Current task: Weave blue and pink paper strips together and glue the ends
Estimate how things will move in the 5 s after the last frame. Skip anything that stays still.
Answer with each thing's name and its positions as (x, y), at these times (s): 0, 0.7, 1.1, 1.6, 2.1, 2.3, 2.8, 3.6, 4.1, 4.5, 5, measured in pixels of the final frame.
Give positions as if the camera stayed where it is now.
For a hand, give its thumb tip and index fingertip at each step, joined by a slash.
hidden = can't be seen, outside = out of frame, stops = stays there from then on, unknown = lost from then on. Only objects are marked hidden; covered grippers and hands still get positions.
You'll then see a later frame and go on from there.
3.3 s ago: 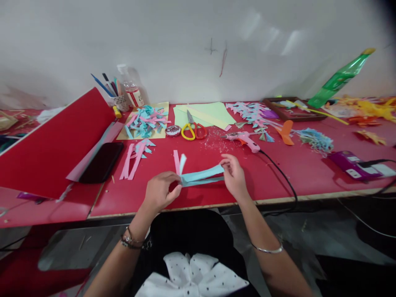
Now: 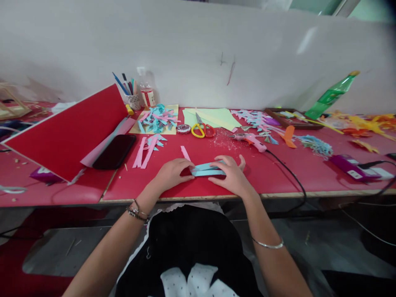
blue paper strips joined to a short pink strip: (207, 170) (197, 168) (197, 167) (197, 169) (202, 169) (205, 170) (207, 169) (203, 166) (206, 168) stops
left hand: (194, 177)/(194, 170) (189, 171)/(193, 167) (189, 170)/(191, 170) (189, 171)/(192, 172) (188, 178)/(194, 175) (186, 181)/(194, 178) (185, 182)/(195, 180) (185, 184)/(194, 177) (194, 175)/(193, 175) stops
right hand: (208, 177)/(209, 168) (199, 166)/(195, 170) (199, 166)/(194, 169) (199, 168)/(195, 173) (207, 171)/(204, 173) (212, 172)/(209, 167) (216, 167)/(214, 167) (204, 167)/(203, 169) (207, 178)/(202, 170) (212, 176)/(209, 173) (204, 180)/(203, 175)

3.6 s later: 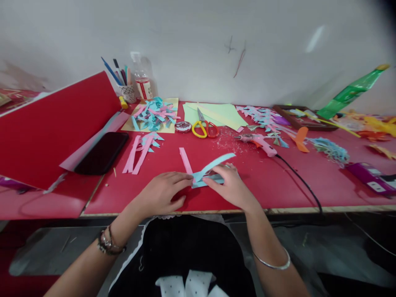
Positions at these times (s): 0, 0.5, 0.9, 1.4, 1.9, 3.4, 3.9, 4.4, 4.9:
blue paper strips joined to a short pink strip: (204, 175) (208, 176) (208, 176) (208, 176) (210, 175) (204, 174) (194, 175) (197, 175) (205, 173)
left hand: (183, 196)/(193, 187) (194, 183)/(193, 184) (192, 182)/(193, 184) (193, 183)/(193, 183) (190, 183)/(193, 185) (191, 177)/(192, 179) (193, 179)/(192, 178) (193, 178)/(191, 178) (191, 175)/(190, 180)
right hand: (206, 177)/(205, 177) (209, 188)/(203, 178) (215, 185)/(211, 181) (205, 190)/(205, 184) (220, 177)/(215, 174) (216, 168)/(211, 166) (199, 173)/(201, 176) (199, 175)/(199, 180) (221, 170)/(218, 164)

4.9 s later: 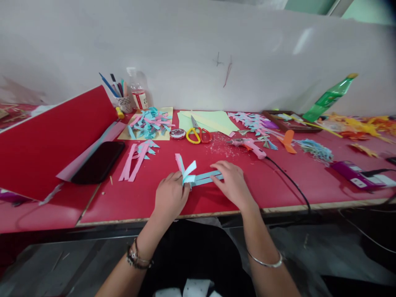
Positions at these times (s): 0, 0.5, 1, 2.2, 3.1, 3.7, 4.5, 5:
blue paper strips joined to a short pink strip: (199, 177) (197, 176) (195, 176) (187, 176) (188, 183) (176, 177) (189, 183) (188, 182)
long pink paper strip: hidden hidden hidden hidden hidden hidden (195, 142) (235, 169)
right hand: (215, 174)/(211, 168) (215, 175)/(211, 175) (196, 173)/(202, 180) (192, 180)/(182, 177) (172, 147)/(158, 149) (149, 148)/(146, 150) (199, 136)/(198, 142) (226, 166)/(226, 165)

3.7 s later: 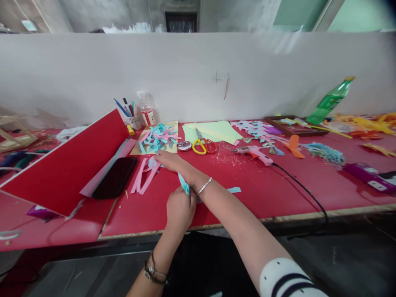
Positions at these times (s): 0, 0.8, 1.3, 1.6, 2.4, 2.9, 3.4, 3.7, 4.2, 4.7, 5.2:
blue paper strips joined to a short pink strip: (186, 187) (199, 193) (198, 192) (199, 192) (196, 191) (213, 190) (217, 190) (217, 189) (217, 188) (211, 190) (205, 192)
long pink paper strip: hidden (203, 154) (243, 178) (251, 154) (214, 215) (216, 215) (215, 217) (214, 216) (212, 215) (210, 210) (212, 211)
left hand: (190, 189)/(190, 193) (192, 188)/(192, 193) (191, 188)/(190, 195) (192, 187)/(192, 193) (194, 188)/(192, 195) (192, 206)/(197, 196) (194, 204)/(199, 199) (196, 201)/(201, 197) (199, 201)/(200, 200) stops
right hand: (159, 161)/(157, 163) (206, 148)/(206, 153) (234, 175)/(234, 174) (249, 155)/(249, 156) (213, 209)/(207, 210) (214, 207)/(206, 208) (213, 210)/(204, 210) (212, 209)/(203, 209) (212, 207)/(205, 208) (221, 186)/(206, 183) (206, 186)/(196, 178)

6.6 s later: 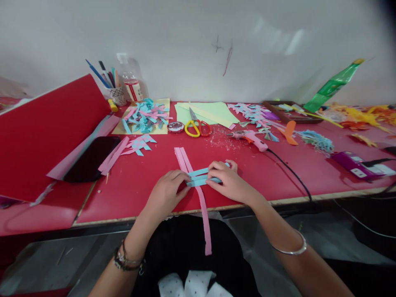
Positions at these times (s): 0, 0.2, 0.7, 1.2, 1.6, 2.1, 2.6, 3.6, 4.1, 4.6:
left hand: (187, 185)/(191, 183) (185, 185)/(190, 183) (188, 187)/(188, 186) (194, 181)/(187, 184) (187, 178)/(185, 183) (184, 176)/(184, 185) stops
right hand: (207, 180)/(209, 184) (208, 180)/(209, 183) (213, 172)/(219, 177) (189, 163)/(200, 169) (209, 171)/(216, 173) (214, 176)/(212, 176) (206, 180)/(202, 180) (201, 178)/(200, 178) (202, 177)/(206, 179) (206, 177)/(210, 179)

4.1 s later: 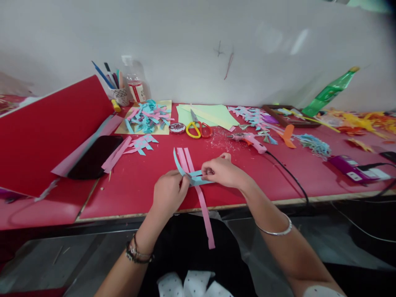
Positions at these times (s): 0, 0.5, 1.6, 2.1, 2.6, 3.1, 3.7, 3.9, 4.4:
left hand: (184, 176)/(188, 182) (185, 176)/(187, 182) (185, 176)/(184, 185) (193, 183)/(191, 185) (197, 187)/(188, 182) (196, 185)/(185, 178) (195, 181)/(185, 180) (193, 180)/(184, 179) (191, 178)/(185, 166)
right hand: (203, 176)/(206, 178) (206, 177)/(211, 178) (197, 169)/(200, 173) (186, 165)/(188, 169) (187, 164)/(188, 168) (187, 165)/(187, 168) (187, 165)/(193, 170) stops

